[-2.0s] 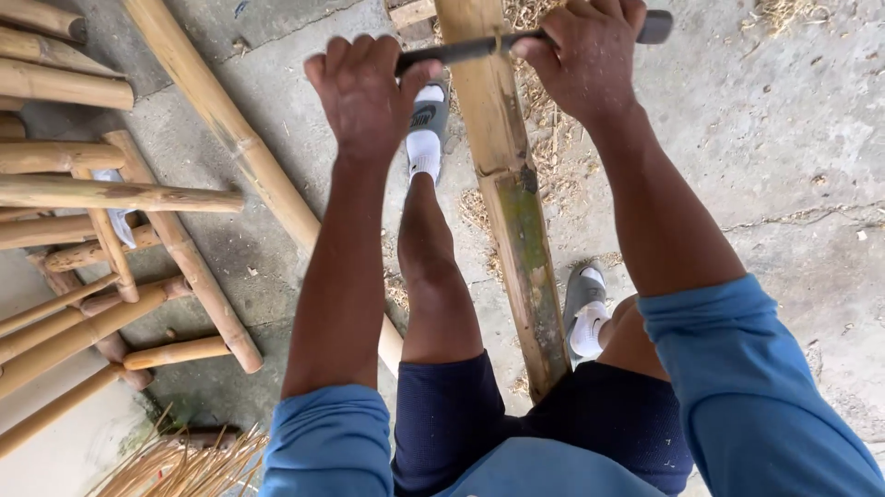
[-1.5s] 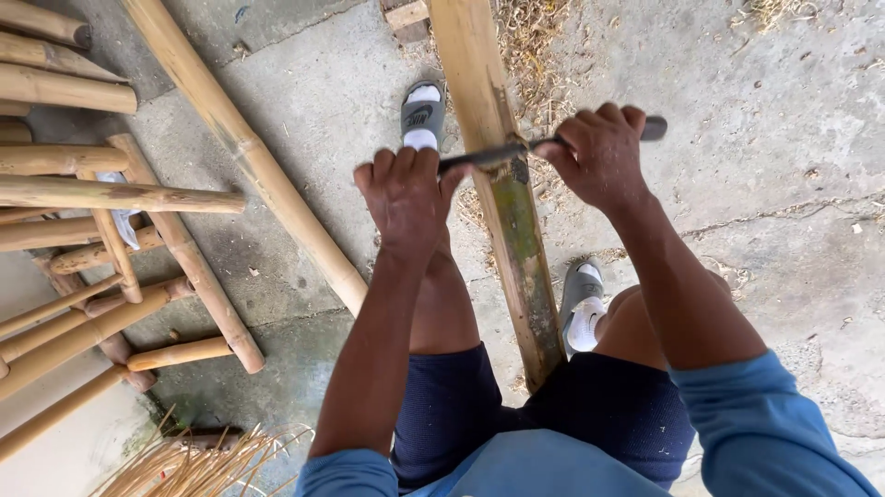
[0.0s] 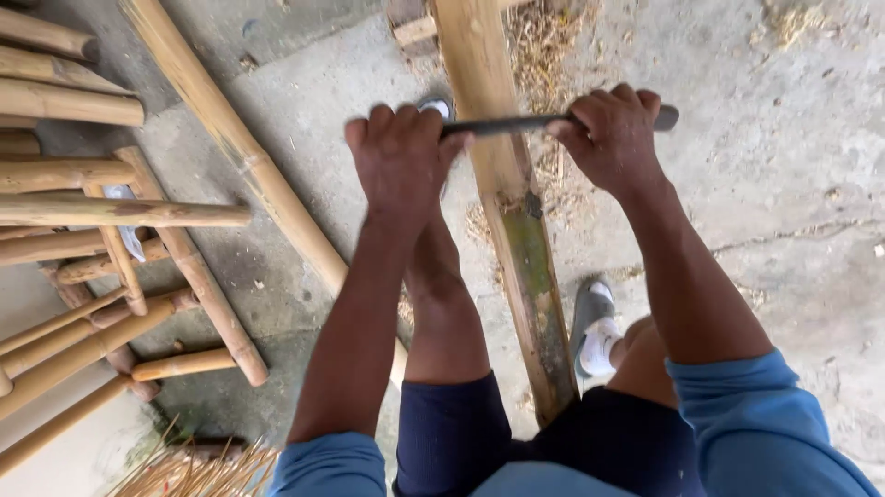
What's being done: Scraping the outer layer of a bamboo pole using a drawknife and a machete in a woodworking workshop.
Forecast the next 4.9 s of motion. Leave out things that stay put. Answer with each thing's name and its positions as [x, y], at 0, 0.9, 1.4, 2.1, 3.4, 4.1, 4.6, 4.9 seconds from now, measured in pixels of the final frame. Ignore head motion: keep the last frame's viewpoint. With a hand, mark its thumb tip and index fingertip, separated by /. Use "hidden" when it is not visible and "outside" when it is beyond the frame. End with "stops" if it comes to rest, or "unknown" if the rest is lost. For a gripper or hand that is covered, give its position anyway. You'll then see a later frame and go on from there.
machete with dark handle: [509, 124] [504, 151] [506, 160] [477, 26] [473, 73] [483, 128] [482, 154] [480, 129]
left hand: [469, 136]/[430, 136] [466, 160]/[427, 157] [478, 167]/[446, 156] [454, 61]/[410, 53] [466, 85]/[428, 68] [454, 133]/[417, 115] [452, 166]/[416, 160] [461, 111]/[424, 102]
right hand: [547, 121]/[577, 134] [547, 134]/[570, 141] [550, 142]/[571, 156] [535, 55]/[557, 77] [528, 95]/[549, 122] [529, 119]/[553, 144] [529, 137]/[544, 150] [526, 113]/[539, 129]

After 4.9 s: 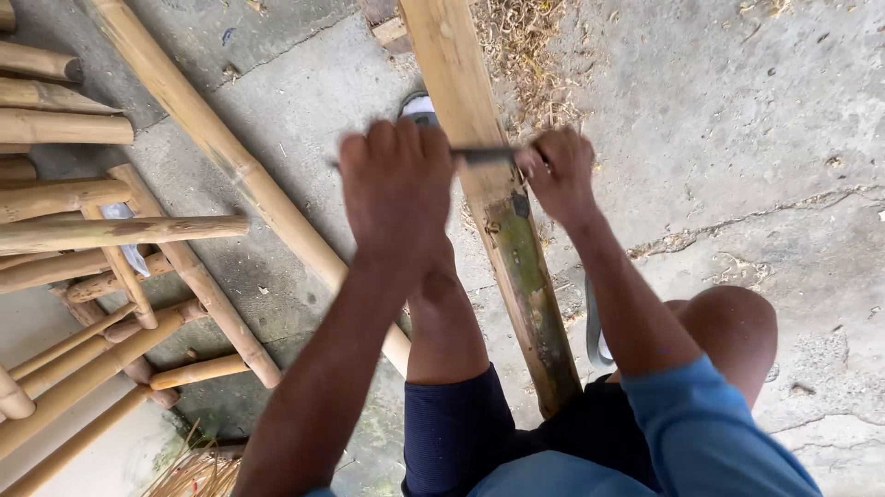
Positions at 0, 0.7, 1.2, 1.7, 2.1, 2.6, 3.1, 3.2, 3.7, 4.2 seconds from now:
machete with dark handle: [473, 156] [455, 70] [474, 150] [481, 174] [479, 149] [475, 114] [466, 122] [468, 176] [424, 91] [425, 74]
left hand: [451, 141]/[416, 136] [445, 84]/[414, 76] [438, 126]/[431, 116] [466, 148]/[455, 143] [450, 128]/[439, 117] [453, 97]/[438, 91] [456, 128]/[428, 109] [455, 181]/[426, 168] [394, 97]/[348, 96] [388, 95]/[349, 74]
right hand: [517, 138]/[533, 152] [508, 104]/[523, 128] [504, 135]/[518, 155] [515, 164]/[523, 186] [501, 158]/[503, 179] [494, 135]/[500, 163] [508, 141]/[515, 167] [509, 178]/[518, 196] [469, 80]/[499, 86] [476, 82]/[495, 65]

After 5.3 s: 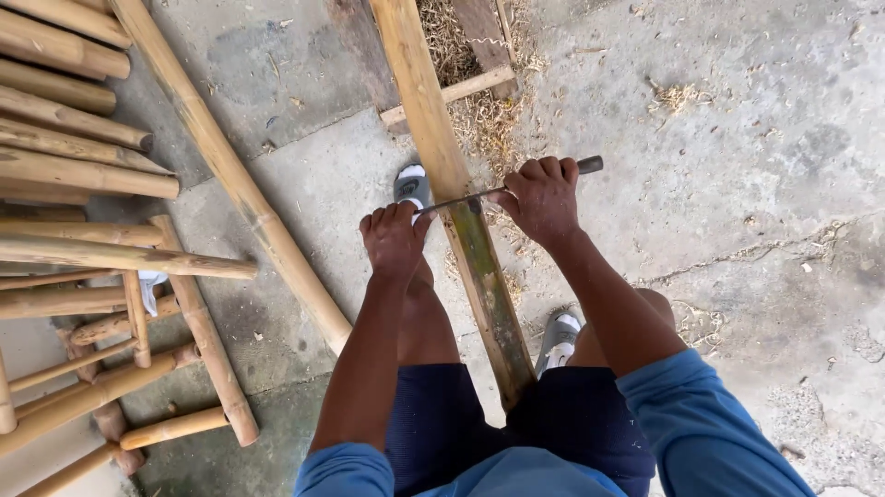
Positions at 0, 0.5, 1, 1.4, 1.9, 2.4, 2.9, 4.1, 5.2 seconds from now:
machete with dark handle: [477, 196] [476, 174] [479, 180] [483, 187] [481, 191] [475, 165] [458, 178] [463, 216] [452, 232]
left hand: [432, 211]/[412, 210] [436, 204]/[415, 205] [433, 208]/[415, 208] [429, 216]/[413, 212] [425, 205]/[409, 210] [412, 185]/[403, 185] [409, 196]/[401, 196] [413, 236]/[409, 236] [401, 240]/[396, 246]
right hand: [492, 190]/[512, 186] [487, 170]/[515, 165] [487, 180]/[513, 177] [495, 195]/[510, 184] [493, 193]/[506, 181] [468, 163]/[502, 150] [462, 181]/[482, 163] [473, 230]/[498, 213] [465, 239]/[475, 222]

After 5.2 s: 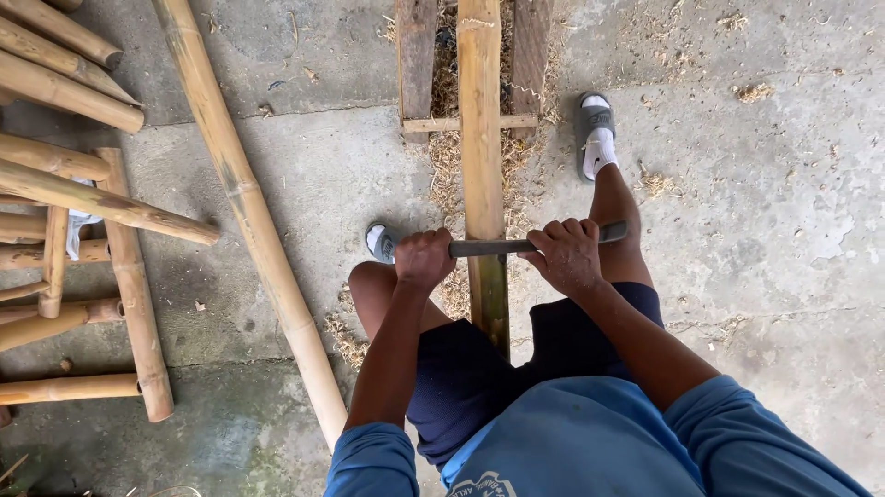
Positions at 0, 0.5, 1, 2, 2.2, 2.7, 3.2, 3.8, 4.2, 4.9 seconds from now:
machete with dark handle: [506, 247] [506, 245] [506, 139] [473, 80] [472, 93] [477, 129] [484, 175] [500, 231] [501, 258] [482, 50]
left hand: [447, 243]/[441, 248] [453, 249]/[447, 239] [455, 145]/[440, 152] [444, 93]/[411, 103] [444, 106]/[412, 115] [448, 143]/[417, 152] [451, 190]/[426, 197] [467, 247]/[443, 252] [469, 270]/[445, 277] [451, 65]/[419, 74]
right hand: [522, 256]/[533, 243] [527, 252]/[538, 241] [525, 140]/[540, 142] [479, 85]/[507, 82] [480, 98]/[507, 96] [483, 134]/[512, 130] [491, 179]/[516, 172] [507, 234]/[533, 230] [508, 255]/[537, 252] [496, 59]/[518, 56]

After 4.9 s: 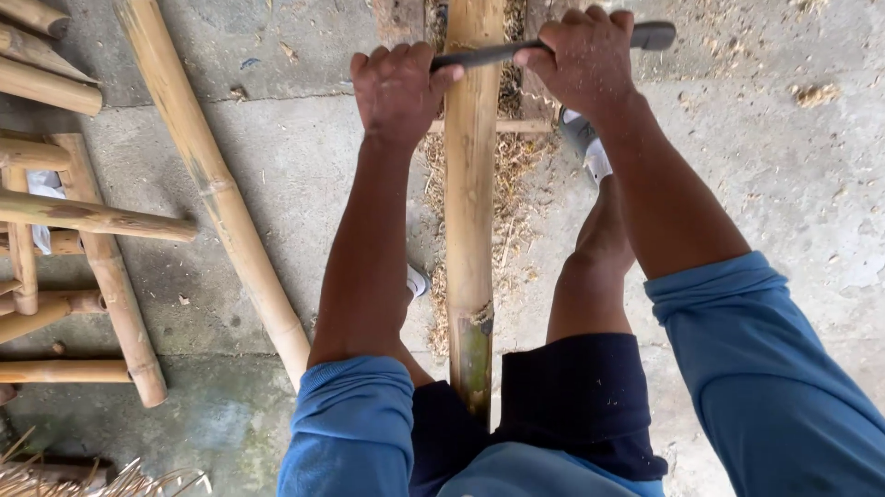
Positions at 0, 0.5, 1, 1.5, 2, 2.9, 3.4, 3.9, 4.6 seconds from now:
machete with dark handle: [506, 52] [497, 112] [489, 193] [492, 294] [491, 141] [482, 137] [481, 249] [482, 222] [470, 105]
left hand: [466, 71]/[426, 77] [459, 126]/[423, 130] [450, 212]/[420, 217] [453, 306]/[425, 309] [455, 155]/[423, 165] [446, 155]/[414, 162] [449, 266]/[420, 275] [444, 236]/[417, 249] [433, 135]/[409, 150]
right hand: [523, 63]/[550, 60] [506, 115]/[540, 112] [498, 196]/[528, 191] [500, 293]/[531, 291] [504, 140]/[530, 141] [493, 141]/[521, 132] [495, 250]/[525, 246] [491, 220]/[521, 218] [482, 107]/[505, 94]

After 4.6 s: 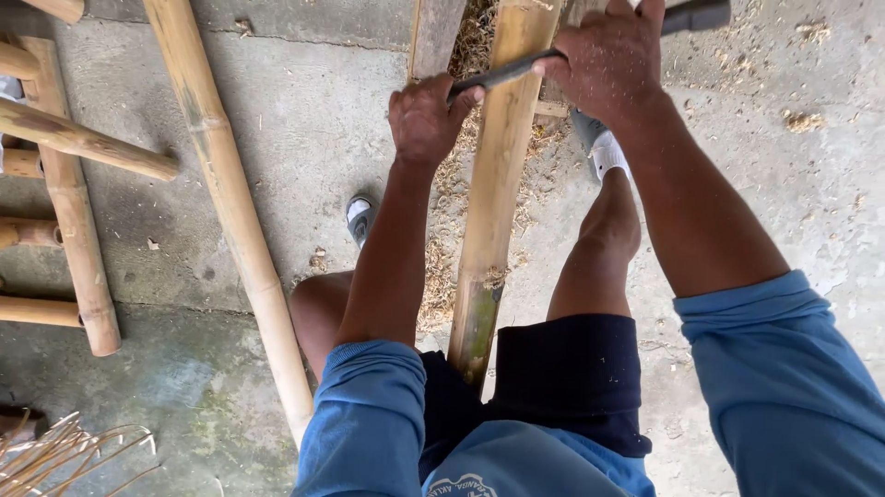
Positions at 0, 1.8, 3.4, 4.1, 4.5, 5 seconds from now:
machete with dark handle: [528, 65] [543, 7] [509, 39] [511, 171] [504, 147] [519, 129]
partly scraped bamboo pole with green end: [495, 179] [495, 179] [495, 179] [495, 179] [495, 179] [515, 186]
left hand: [485, 91]/[450, 104] [506, 19]/[461, 14] [479, 71]/[456, 92] [476, 186]/[447, 191] [490, 204]/[447, 171] [523, 299]/[472, 257]
right hand: [541, 69]/[566, 59] [559, 27]/[571, 6] unknown

